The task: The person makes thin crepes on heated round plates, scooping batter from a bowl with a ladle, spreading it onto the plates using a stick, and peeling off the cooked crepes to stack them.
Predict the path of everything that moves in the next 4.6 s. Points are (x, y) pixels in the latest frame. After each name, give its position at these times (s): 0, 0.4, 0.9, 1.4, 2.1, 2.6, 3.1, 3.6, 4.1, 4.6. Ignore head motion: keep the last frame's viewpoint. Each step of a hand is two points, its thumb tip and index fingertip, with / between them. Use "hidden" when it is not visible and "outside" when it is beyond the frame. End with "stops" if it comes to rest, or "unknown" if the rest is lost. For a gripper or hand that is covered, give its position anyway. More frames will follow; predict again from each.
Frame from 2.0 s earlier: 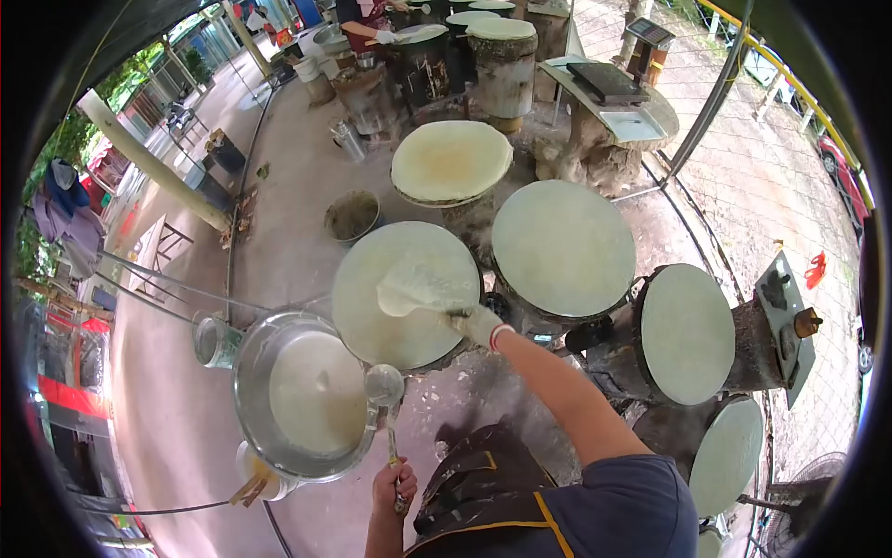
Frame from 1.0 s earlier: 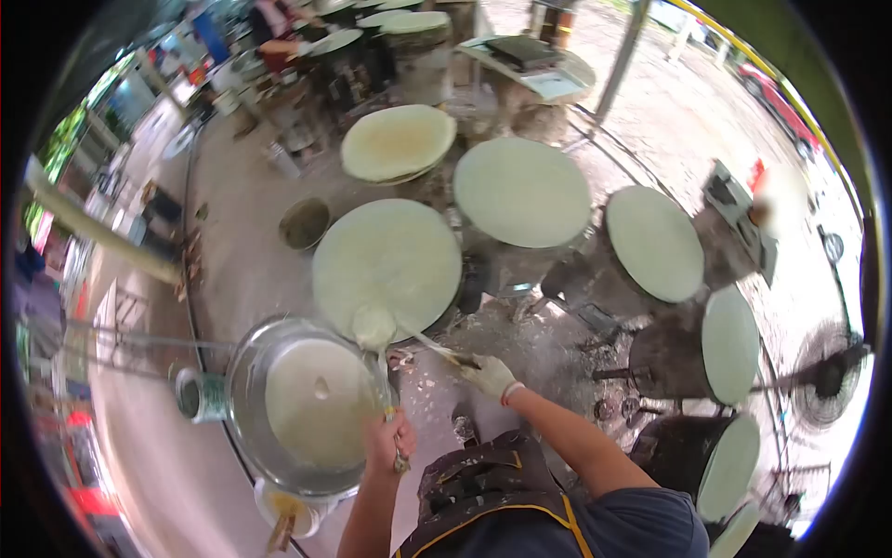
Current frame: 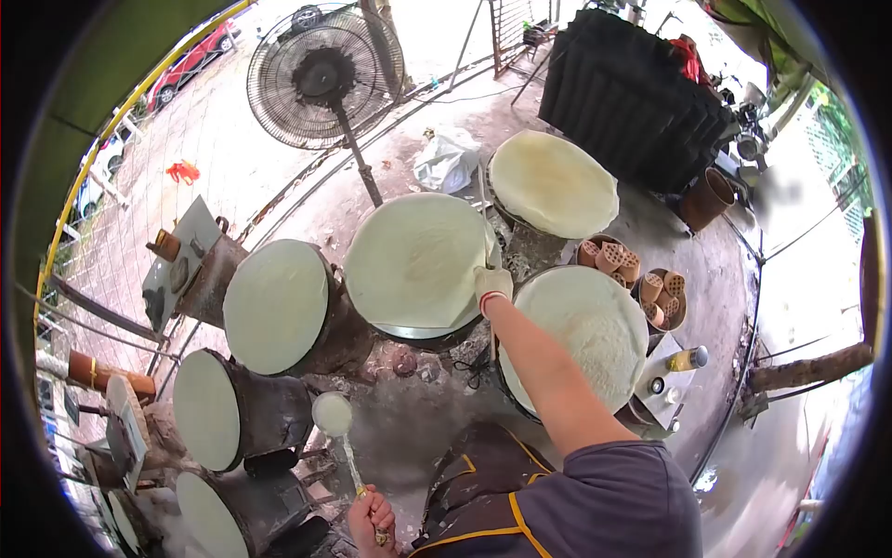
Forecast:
metal ladle: (346, 446) (363, 442) (407, 450) (391, 479) (390, 462) (412, 441) (347, 536) outside outside outside
long wooden-handled spreading stick: (486, 237) (558, 283) (660, 381) (636, 399) (633, 148) (547, 208) (432, 313) outside outside outside
thin round crepe: (421, 261) (484, 286) (610, 371) (602, 376) (605, 262) hidden hidden hidden hidden hidden
thin round crepe: (585, 335) (585, 335) hidden hidden (584, 254) (556, 180) stops
left hand: (366, 492)/(370, 503) (368, 479)/(369, 491) (399, 489)/(405, 487) (390, 508)/(395, 507) (401, 489)/(406, 487) (434, 473)/(433, 490) outside/(404, 552) outside outside outside
right hand: (478, 267)/(487, 274) (532, 299)/(532, 296) (645, 394)/(645, 398) (627, 396)/(627, 399) (645, 189)/(646, 187) (573, 213)/(572, 211) (459, 330)/(443, 312) outside outside outside

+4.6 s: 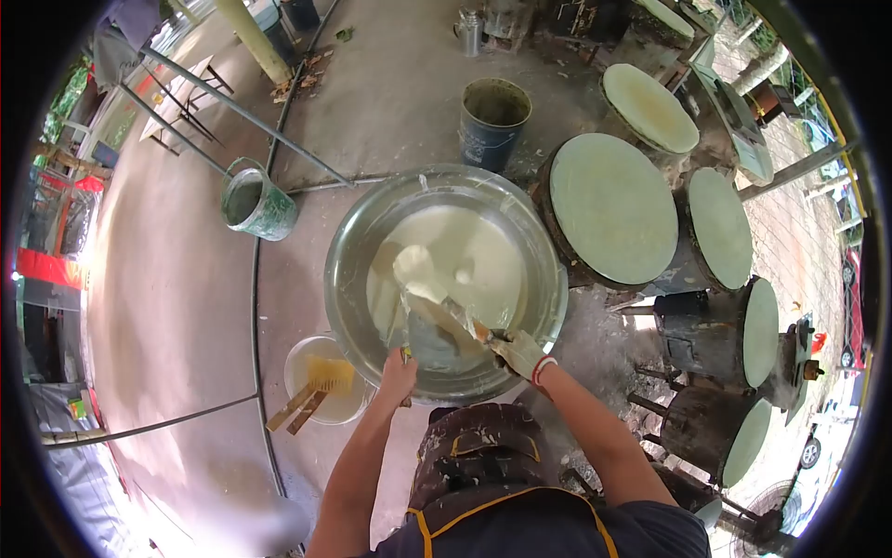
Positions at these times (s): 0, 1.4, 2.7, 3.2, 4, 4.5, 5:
metal ladle: (406, 300) (660, 478) outside outside outside outside outside
long wooden-handled spreading stick: (474, 326) (623, 467) outside outside outside outside outside
left hand: (414, 360)/(407, 359) (616, 508)/(605, 513) outside outside outside outside outside
right hand: (491, 342)/(486, 340) (612, 494)/(619, 478) outside outside outside outside outside

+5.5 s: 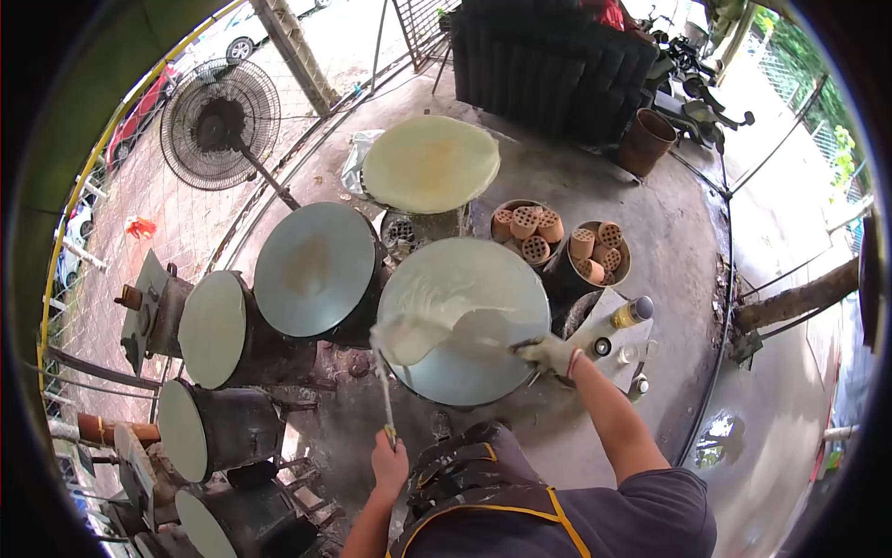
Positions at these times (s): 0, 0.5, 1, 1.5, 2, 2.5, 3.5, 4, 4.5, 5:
metal ladle: (383, 377) (411, 407) (399, 410) (271, 434) (282, 452) (342, 479) (417, 473) (430, 464) (433, 455) (451, 406)
long wooden-handled spreading stick: (495, 345) (501, 326) (497, 394) (422, 409) (412, 423) (496, 409) (517, 398) (519, 374) (530, 346) (493, 409)
left hand: (398, 440)/(391, 434) (420, 478)/(411, 471) (403, 475)/(394, 462) (291, 483)/(295, 477) (297, 509)/(297, 497) (356, 530)/(362, 524) (414, 524)/(417, 515) (421, 507)/(428, 503) (436, 496)/(438, 493) (466, 445)/(465, 442)
right hand: (518, 350)/(511, 350) (507, 343)/(502, 342) (518, 409)/(513, 404) (414, 424)/(419, 419) (414, 438)/(417, 434) (494, 437)/(494, 432) (522, 417)/(525, 399) (521, 393)/(520, 383) (535, 369)/(529, 364) (505, 432)/(500, 423)

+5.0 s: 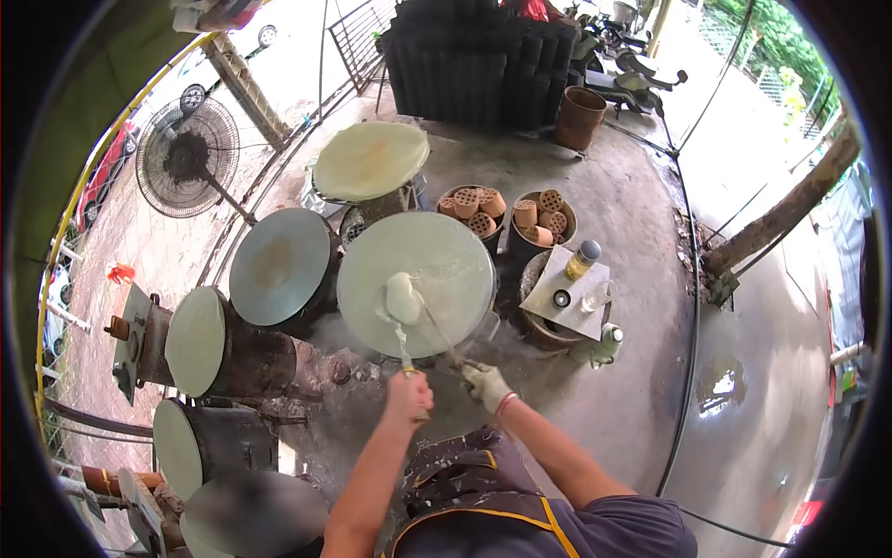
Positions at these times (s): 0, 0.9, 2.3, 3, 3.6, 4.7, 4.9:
metal ladle: (401, 339) (254, 246) (230, 246) (216, 271) (203, 280) (187, 340) (192, 341)
long wooden-handled spreading stick: (449, 349) (349, 285) (280, 262) (260, 255) (270, 246) (297, 243) (279, 272)
left hand: (423, 376)/(422, 375) (263, 295)/(263, 292) (213, 287)/(216, 268) (200, 313)/(202, 296) (207, 332)/(206, 326) (205, 371)/(206, 368) (210, 373)/(211, 370)
right hand: (464, 368)/(459, 363) (351, 305)/(354, 296) (277, 271)/(284, 269) (259, 261)/(265, 264) (270, 249)/(271, 249) (304, 243)/(305, 247) (289, 264)/(293, 269)

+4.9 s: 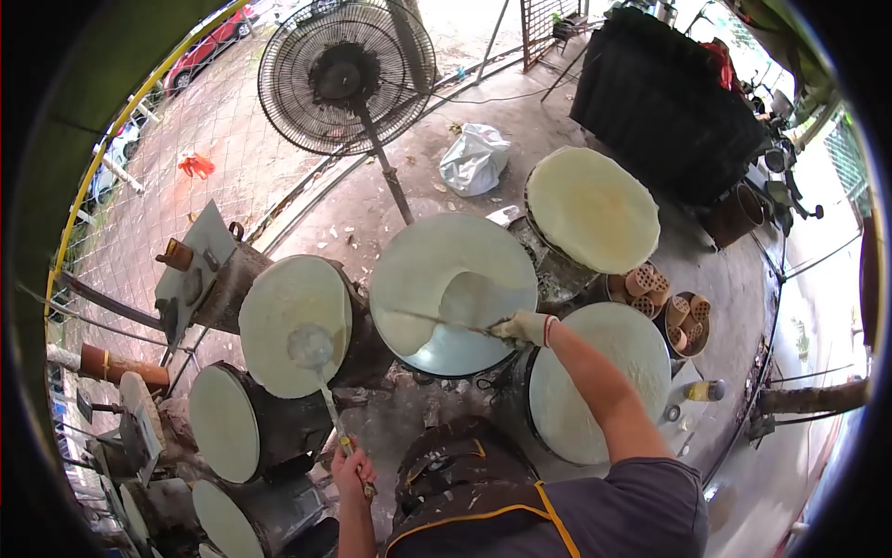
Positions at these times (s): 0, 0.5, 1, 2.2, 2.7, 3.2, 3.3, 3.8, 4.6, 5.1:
metal ladle: (326, 391) (309, 401) (266, 423) (366, 446) (381, 431) (369, 417) (377, 415) (411, 423) (411, 377) (332, 442)
long wooden-handled spreading stick: (477, 328) (493, 371) (389, 392) (482, 400) (512, 378) (507, 368) (496, 359) (500, 347) (471, 385) (435, 389)
left hand: (358, 450)/(356, 441) (324, 466)/(326, 455) (276, 478)/(281, 468) (377, 512)/(381, 504) (384, 498)/(388, 487) (358, 473)/(364, 464) (362, 471)/(369, 464) (398, 470)/(403, 470) (417, 423)/(416, 421) (343, 482)/(345, 486)
right hand: (498, 327)/(495, 330) (489, 400)/(488, 393) (374, 411)/(383, 408) (493, 419)/(496, 417) (512, 398)/(518, 393) (496, 385)/(501, 370) (496, 378)/(499, 365) (503, 366)/(504, 358) (479, 405)/(476, 398) (437, 410)/(437, 399)

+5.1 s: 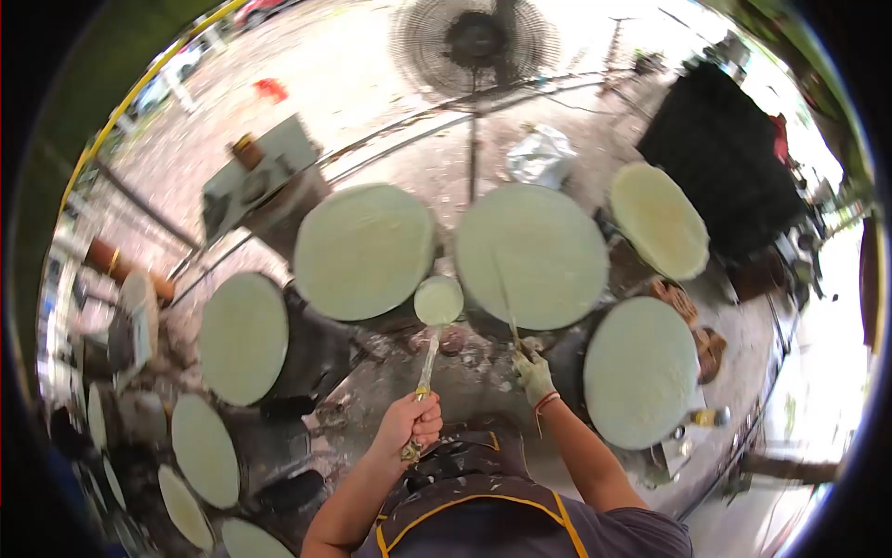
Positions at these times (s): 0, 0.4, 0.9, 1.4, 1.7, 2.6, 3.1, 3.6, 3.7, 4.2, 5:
metal ladle: (432, 346) (239, 378) (180, 408) (170, 407) (171, 407) (233, 321) (256, 326) (378, 306) (397, 300) (416, 298) (287, 557)
long wooden-handled spreading stick: (513, 332) (293, 290) (247, 288) (248, 281) (220, 275) (427, 225) (451, 190) (698, 123) (681, 175) (643, 225) (326, 432)
thin round crepe: (244, 338) (244, 338) (244, 338) (239, 337) (223, 335) (358, 250) (366, 228) (688, 150) (728, 195) hidden hidden
thin round crepe: (364, 251) (364, 251) (364, 251) (364, 251) (364, 251) hidden hidden (683, 158) (725, 201) (668, 211) hidden
left hand: (430, 396)/(431, 401) (259, 414)/(259, 410) (196, 433)/(197, 429) (184, 432)/(185, 427) (185, 432)/(187, 427) (231, 361)/(237, 356) (264, 363)/(268, 360) (377, 352)/(382, 351) (391, 348)/(396, 352) (413, 349)/(413, 362) outside
right hand: (512, 352)/(510, 343) (302, 316)/(312, 311) (248, 294)/(259, 289) (248, 296)/(258, 296) (223, 302)/(226, 301) (410, 240)/(428, 238) (427, 212)/(426, 210) (705, 143)/(703, 142) (686, 184)/(687, 183) (657, 243)/(656, 243) (355, 441)/(349, 434)

